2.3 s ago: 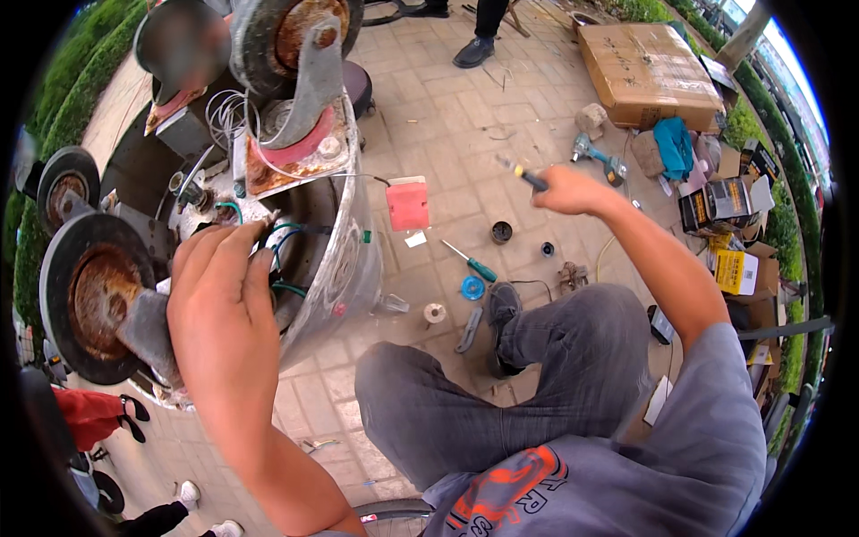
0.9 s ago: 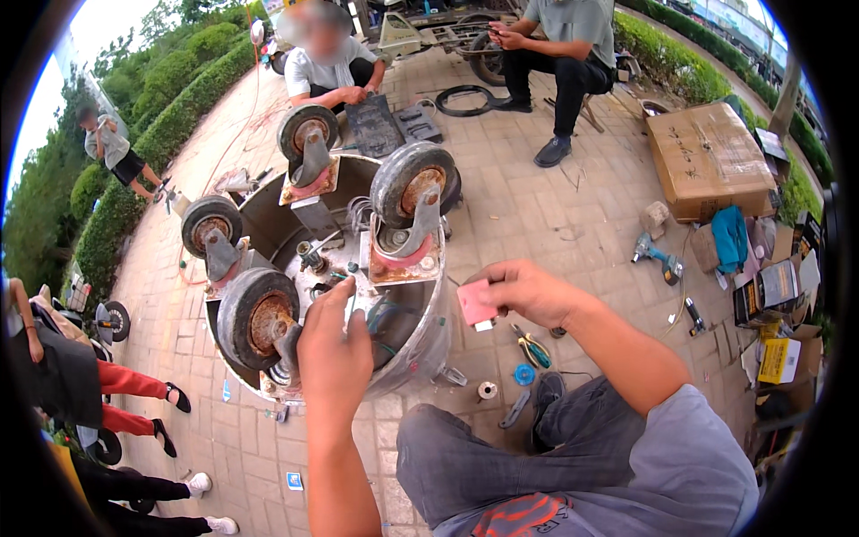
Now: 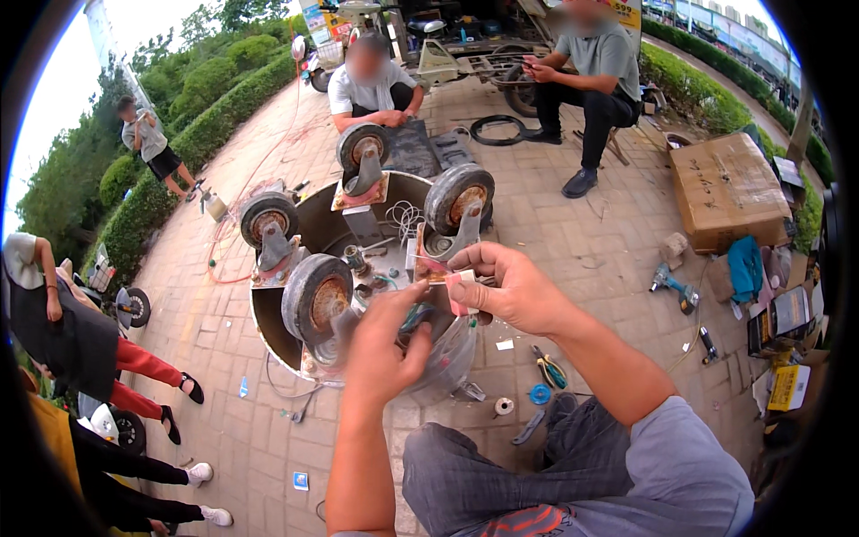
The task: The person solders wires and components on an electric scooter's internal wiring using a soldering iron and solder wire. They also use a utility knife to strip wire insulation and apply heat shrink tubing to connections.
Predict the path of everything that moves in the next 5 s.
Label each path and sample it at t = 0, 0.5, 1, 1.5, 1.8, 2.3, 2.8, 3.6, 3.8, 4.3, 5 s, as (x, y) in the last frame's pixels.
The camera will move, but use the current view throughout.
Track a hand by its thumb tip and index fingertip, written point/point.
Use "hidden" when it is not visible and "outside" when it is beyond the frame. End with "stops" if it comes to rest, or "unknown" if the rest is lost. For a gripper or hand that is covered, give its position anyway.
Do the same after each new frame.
pink-faced metal switch block: (462, 291) (444, 292) (440, 305) (431, 301) (430, 301) (419, 284) (418, 265) (411, 269) (409, 259) hidden hidden
green and blue wires: (415, 318) (411, 323) (409, 323) (403, 326) (402, 328) hidden hidden (425, 305) stops
left hand: (420, 328)/(421, 283) (446, 341)/(421, 278) (443, 339)/(421, 286) (428, 333)/(412, 279) (431, 332)/(415, 279) (409, 312)/(397, 280) (416, 311)/(410, 298) (412, 301)/(407, 295) (412, 301)/(406, 291) (412, 305)/(398, 281) (413, 298)/(401, 277)
right hand: (453, 294)/(449, 273) (439, 318)/(434, 277) (449, 294)/(440, 281) (451, 296)/(438, 279) (448, 291)/(436, 272) (426, 279)/(412, 264) (419, 260)/(416, 248) (434, 268)/(419, 252) (434, 256)/(421, 238) (419, 267)/(409, 260) (407, 262)/(403, 251)

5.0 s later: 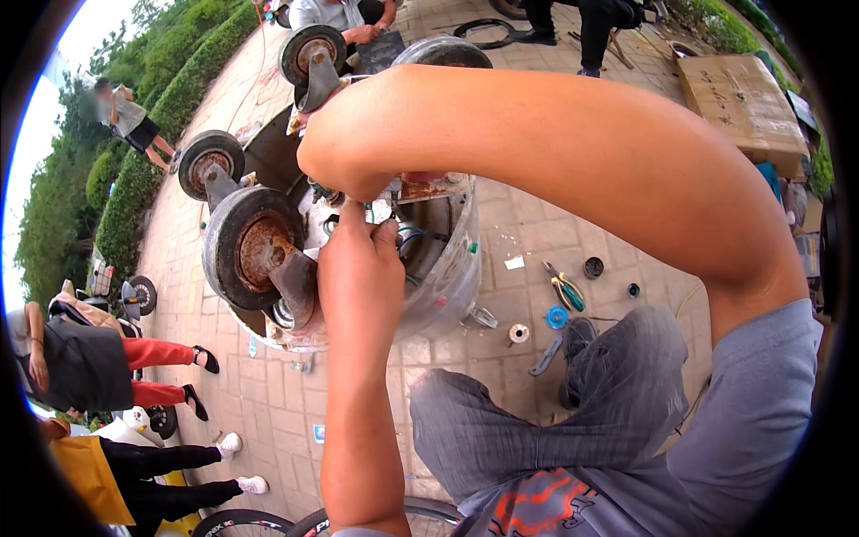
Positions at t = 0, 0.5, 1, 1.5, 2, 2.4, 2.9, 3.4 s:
left hand: (388, 226)/(370, 201) (391, 216)/(361, 197) (393, 214)/(366, 205) (394, 215)/(355, 181) (397, 219)/(357, 182) (394, 219)/(363, 182) stops
right hand: (372, 180)/(369, 167) (378, 165)/(379, 156) (367, 169)/(350, 164) (372, 163)/(381, 146) (397, 150)/(393, 141) (399, 153)/(391, 139) (389, 161)/(395, 146) (392, 160)/(391, 148)

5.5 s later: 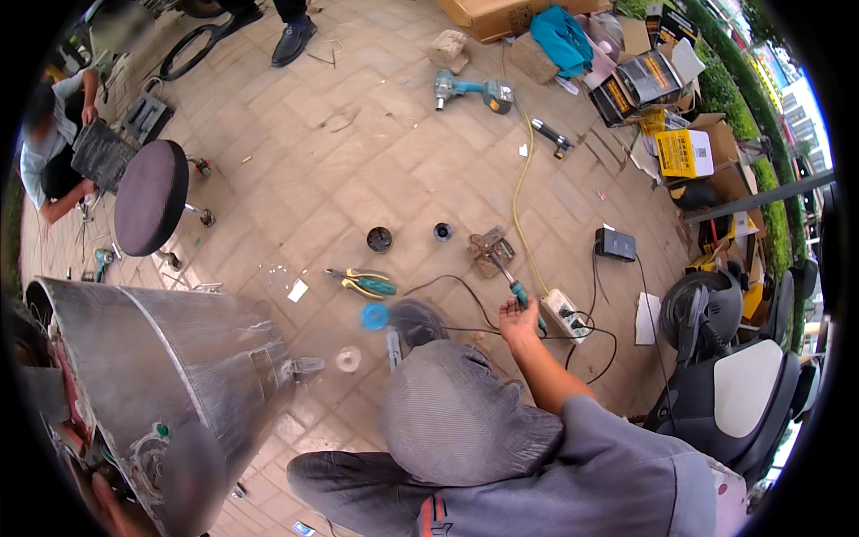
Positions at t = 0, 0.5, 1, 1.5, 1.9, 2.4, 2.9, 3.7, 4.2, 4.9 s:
pink-faced metal switch block: hidden hidden (64, 429) (68, 436) (72, 417) (73, 412) (71, 418) stops
teal soldering iron: (518, 290) (452, 164) (417, 231) (414, 232) (436, 217) (231, 224) (126, 456) (128, 416) (133, 435) (142, 425)
green and blue wires: hidden hidden (120, 464) (129, 471) (128, 449) (124, 447) hidden hidden hidden hidden
right hand: (529, 295)/(516, 298) (492, 166)/(476, 171) (416, 234)/(421, 231) (413, 234)/(417, 231) (414, 225)/(427, 227) (279, 206)/(243, 151) (162, 471)/(115, 470) (164, 440)/(117, 422) (172, 463)/(124, 440) (178, 448)/(135, 432)

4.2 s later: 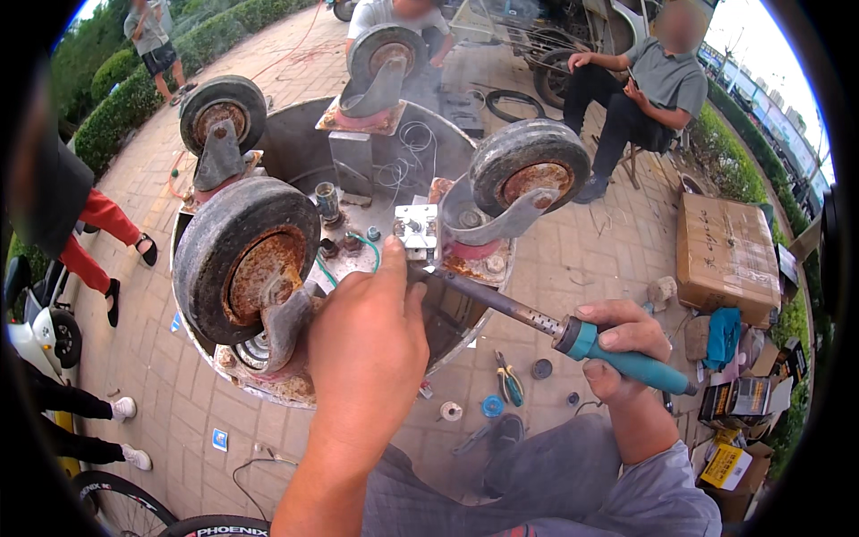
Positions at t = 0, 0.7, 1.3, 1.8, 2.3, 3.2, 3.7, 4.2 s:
pink-faced metal switch block: (416, 228) (417, 229) (415, 231) (414, 232) (412, 231) (406, 242) stops
teal soldering iron: (577, 338) (577, 339) (582, 335) (588, 333) (650, 283) (377, 117) (370, 143) (385, 153)
left hand: (412, 292)/(392, 249) (412, 294)/(391, 252) (410, 295)/(390, 252) (409, 298)/(388, 253) (407, 298)/(387, 250) (416, 297)/(396, 238) (404, 299)/(380, 245) (402, 318)/(387, 271)
right hand: (576, 368)/(601, 339) (578, 366)/(600, 342) (583, 367)/(604, 338) (591, 368)/(612, 337) (682, 362)/(683, 264) (408, 201)/(371, 150) (408, 228)/(372, 183) (425, 248)/(394, 205)

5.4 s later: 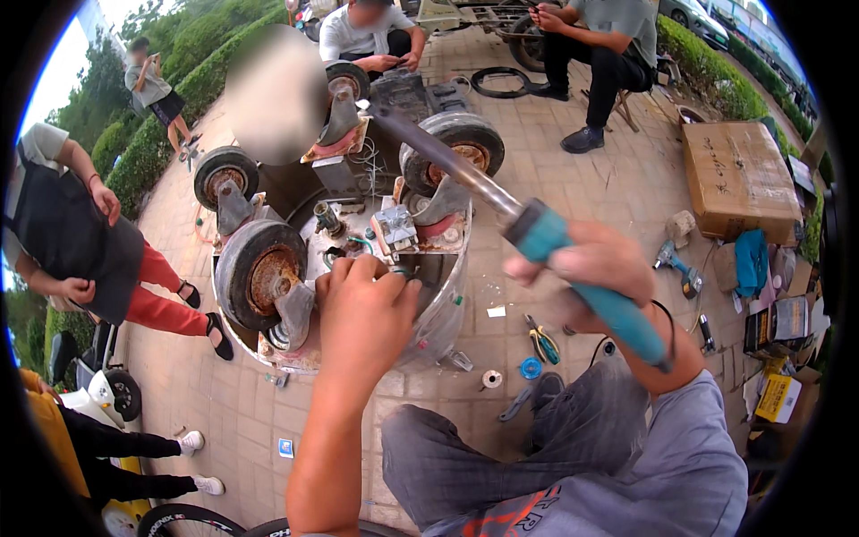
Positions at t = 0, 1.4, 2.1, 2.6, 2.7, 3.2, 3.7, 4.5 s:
teal soldering iron: (537, 231) (630, 297) (551, 340) (565, 297) (576, 302) (562, 299) (520, 319) (521, 315)
white solder wire spool: (491, 380) (535, 379) (497, 411) (487, 429) (464, 432) (377, 322) (377, 310) (377, 309)
green and blue wires: (401, 271) (385, 297) stops
left hand: (413, 286)/(401, 292) (531, 388)/(525, 368) (530, 433)/(505, 369) (494, 459)/(474, 378) (471, 463)/(446, 375) (387, 344)/(347, 292) (389, 332)/(347, 283) (389, 328)/(346, 281)
right hand: (542, 297)/(541, 247) (634, 311)/(631, 298) (528, 405)/(553, 360) (554, 372)/(568, 312) (584, 376)/(582, 315) (572, 335)/(571, 283) (526, 342)/(532, 299) (526, 342)/(540, 304)

